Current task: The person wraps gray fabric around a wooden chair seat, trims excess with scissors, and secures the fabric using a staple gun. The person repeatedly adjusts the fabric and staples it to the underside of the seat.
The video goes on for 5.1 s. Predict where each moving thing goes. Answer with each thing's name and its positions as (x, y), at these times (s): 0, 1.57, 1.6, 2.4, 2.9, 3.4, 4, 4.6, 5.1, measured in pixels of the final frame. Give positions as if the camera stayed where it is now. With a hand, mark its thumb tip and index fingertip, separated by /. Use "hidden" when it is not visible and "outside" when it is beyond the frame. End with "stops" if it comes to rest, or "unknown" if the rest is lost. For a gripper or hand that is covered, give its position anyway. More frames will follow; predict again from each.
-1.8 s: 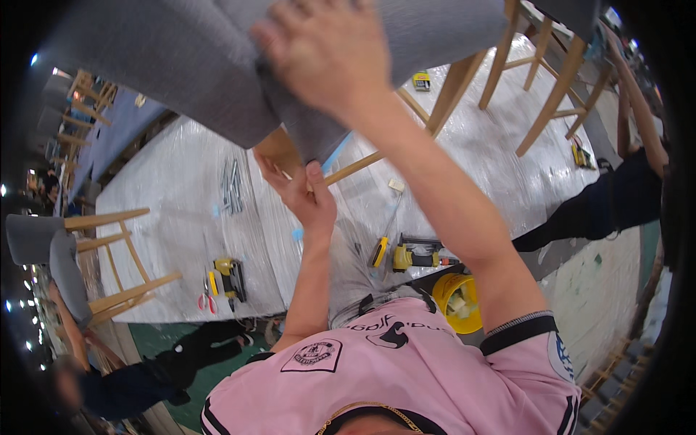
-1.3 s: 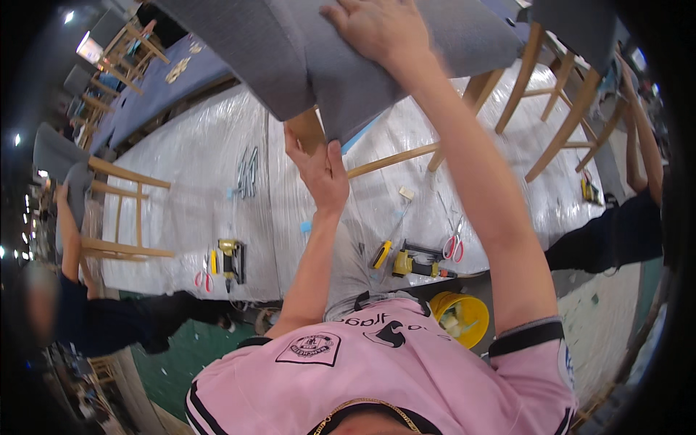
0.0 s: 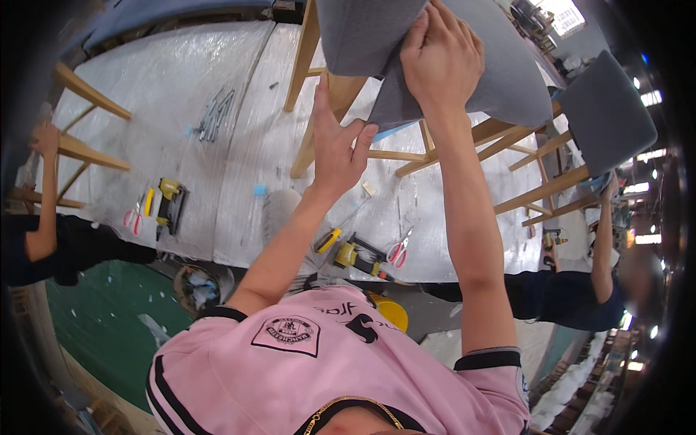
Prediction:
gray seat fabric: (478, 76) (473, 68) (472, 60) (466, 54) (448, 50) (447, 49) (459, 48) (467, 51) (451, 80)
left hand: (376, 129)/(364, 131) (373, 114)/(399, 121) (374, 114)/(400, 122) (393, 139)/(399, 122) (381, 140)/(407, 139) (389, 137)/(386, 126) (389, 136)/(382, 146) (387, 134)/(377, 141) (371, 132)/(362, 135)
right hand: (423, 11)/outside (400, 114)/(385, 104) (400, 117)/(387, 108) (380, 114)/(371, 110) (418, 124)/(400, 113) (397, 127)/(373, 115) (437, 128)/(419, 112) (396, 137)/(394, 105) outside

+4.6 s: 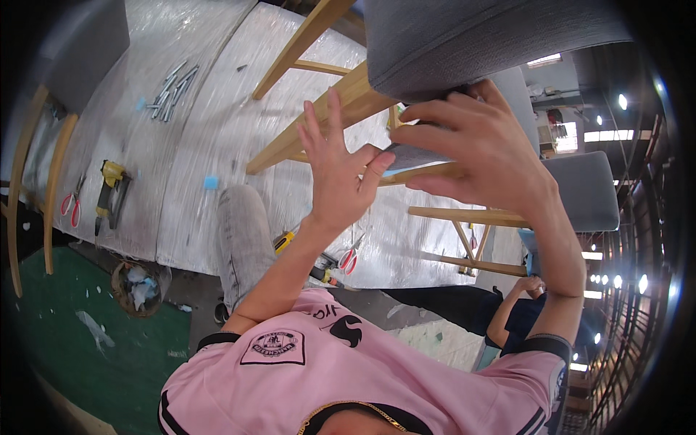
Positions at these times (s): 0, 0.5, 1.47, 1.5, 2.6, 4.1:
wooden chair with gray upholstery: (413, 85) (413, 85) (413, 85) (413, 85) (416, 110) outside
gray seat fabric: (506, 103) (475, 122) (480, 122) (477, 121) (481, 121) (473, 22)
left hand: (393, 157)/(373, 159) (375, 151)/(359, 150) (376, 147)/(362, 142) (378, 148)/(364, 143) (446, 135)/(370, 18) outside
right hand: (419, 171)/(425, 136) (549, 51)/(534, 39) (434, 157)/(448, 139) (426, 164)/(439, 148) (345, 157)/(350, 142) outside

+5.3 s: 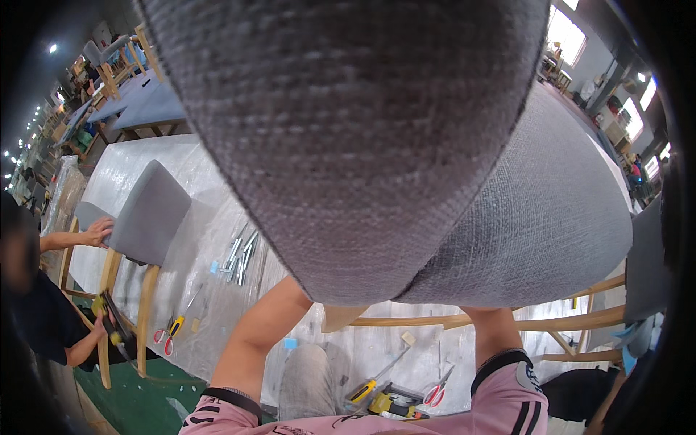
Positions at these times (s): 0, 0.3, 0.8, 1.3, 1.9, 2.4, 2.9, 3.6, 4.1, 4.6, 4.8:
wooden chair with gray upholstery: (402, 207) (417, 221) (409, 183) (425, 190) (424, 209) (433, 196) (422, 213) (437, 299) (472, 274) (458, 266) (459, 291)
gray seat fabric: (538, 217) (550, 221) (512, 180) (534, 195) (535, 218) (545, 211) (537, 202) (537, 202) (537, 202) (515, 214) (495, 233)
yellow and black pneumatic staple gun: (394, 402) (394, 402) (394, 402) (404, 400) (472, 379) (477, 388) (471, 353) (390, 400) (394, 395) (400, 410) (400, 410)
long yellow-handled screwdriver: (367, 389) (367, 389) (367, 389) (367, 389) (367, 389) (367, 389) (367, 389) (367, 389) (367, 389) (389, 396) (435, 381)
left hand: (375, 198)/(320, 142) (393, 199)/(339, 141) (392, 191)/(335, 131) (413, 205)/(360, 141) (420, 222)/(370, 158) (422, 221)/(374, 157) (373, 243)/(312, 165) (454, 328)/(271, 294) (457, 291)/(332, 254) (455, 288)/(494, 294) (489, 293)/(518, 285)
right hand: (452, 254)/(442, 248) (434, 229)/(425, 223) (381, 415)/(378, 419) (409, 397)/(400, 391) (420, 345)/(447, 332) (423, 350)/(445, 333) (418, 331)/(436, 305) (383, 399)/(380, 394) (353, 377)/(358, 369) (380, 394)/(397, 376) (420, 382)/(439, 360)

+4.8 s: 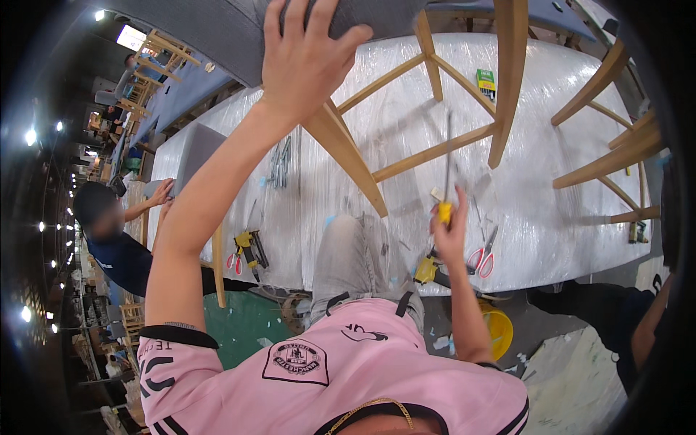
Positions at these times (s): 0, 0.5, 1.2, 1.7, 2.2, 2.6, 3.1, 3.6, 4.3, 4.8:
wooden chair with gray upholstery: (348, 60) (339, 39) (310, 31) (293, 36) (296, 38) (298, 43) (307, 43) (306, 42) (303, 35) (305, 41)
gray seat fabric: (364, 16) outside outside (364, 1) outside outside outside stops
long yellow-handled screwdriver: (445, 211) (397, 67) (423, 61) (444, 42) (414, 22) (407, 18) (416, 26) (410, 51) (402, 61) hidden
left hand: (351, 42)/(353, 21) (350, 53)/(354, 31) (325, 19)/(319, 14) (253, 13)/(170, 15) (314, 48)/(201, 47) (305, 56)/(206, 54) (314, 64)/(216, 57) (318, 68)/(218, 61) stops
right hand: (433, 217)/(448, 191) (368, 46)/(369, 49) (429, 67)/(432, 70) (443, 44)/(450, 53) (412, 27)/(430, 35) (406, 27)/(430, 34) (412, 33)/(436, 40) (409, 59)/(433, 73) (404, 66)/(427, 82) (410, 73)/(427, 94)

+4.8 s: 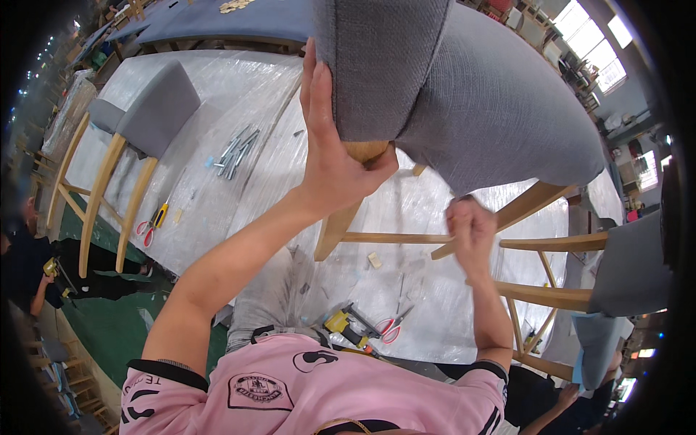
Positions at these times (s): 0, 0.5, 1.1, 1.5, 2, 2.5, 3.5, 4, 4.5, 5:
wooden chair with gray upholstery: (419, 130) (414, 124) (411, 114) (406, 102) (398, 90) (402, 67) (392, 49) (400, 51) (403, 95) (390, 132)
gray seat fabric: (500, 114) (493, 107) (488, 100) (484, 91) (478, 80) (478, 50) (483, 27) (465, 42) (474, 74) (466, 93)
long yellow-handled screwdriver: hidden hidden hidden hidden hidden (505, 264) (409, 34) outside (569, 98) (556, 128)
left hand: (383, 143)/(314, 68) (382, 137)/(312, 62) (378, 127)/(309, 46) (380, 117)/(315, 35) (379, 108)/(312, 27) (381, 66)/outside (387, 57)/outside (388, 67)/outside (365, 92)/(297, 11) (374, 77)/(295, 13)
right hand: (455, 203)/(450, 220) (478, 190)/(478, 210) (493, 164)/(499, 181) (482, 162)/(485, 174) (488, 148)/(496, 171) (519, 228)/(513, 230) (402, 35)/(428, 24) outside (590, 46)/(569, 52) (588, 83)/(560, 83)

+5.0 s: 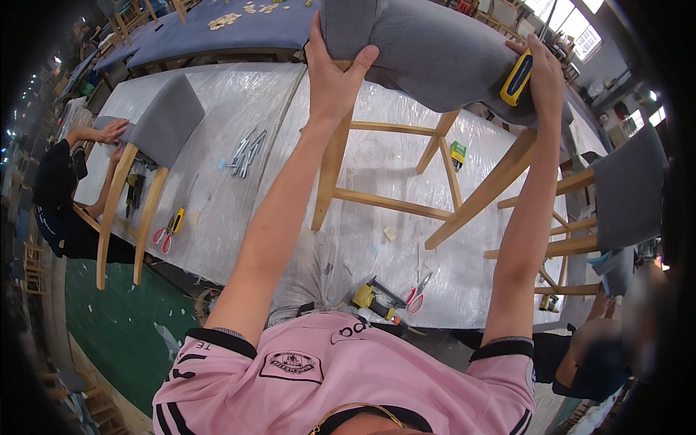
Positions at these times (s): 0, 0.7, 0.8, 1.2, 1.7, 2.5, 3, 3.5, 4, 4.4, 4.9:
wooden chair with gray upholstery: (397, 92) (402, 82) (413, 79) (411, 92) (412, 99) (413, 95) (430, 101) (426, 81) (428, 85) (436, 94) (429, 95)
gray seat fabric: (446, 60) (465, 63) (465, 63) (456, 73) (454, 80) (456, 80) (469, 94) (479, 65) (489, 73) stops
long yellow-handled screwdriver: (519, 75) (567, 156) (535, 227) (527, 262) (534, 236) (554, 220) (451, 268) (401, 285) (507, 264) stops
left hand: (383, 51)/(320, 13) (360, 44)/(311, 13) (376, 38)/outside (489, 27)/(468, 17) (501, 38)/(480, 27) (499, 37)/(481, 28) (518, 76)/(510, 50) (491, 86)/(508, 35) (483, 93)/(517, 51) (493, 94)/(515, 55) (495, 94)/(518, 57)
right hand: (533, 36)/(516, 43) (587, 160)/(578, 132) (541, 211)/(544, 191) (487, 263)/(501, 232) (512, 230)/(516, 210) (543, 222)/(549, 200) (580, 129)/(580, 111) (388, 287)/(391, 276) (436, 179)/(430, 174) (465, 101)/(457, 106) (470, 103)/(465, 100)

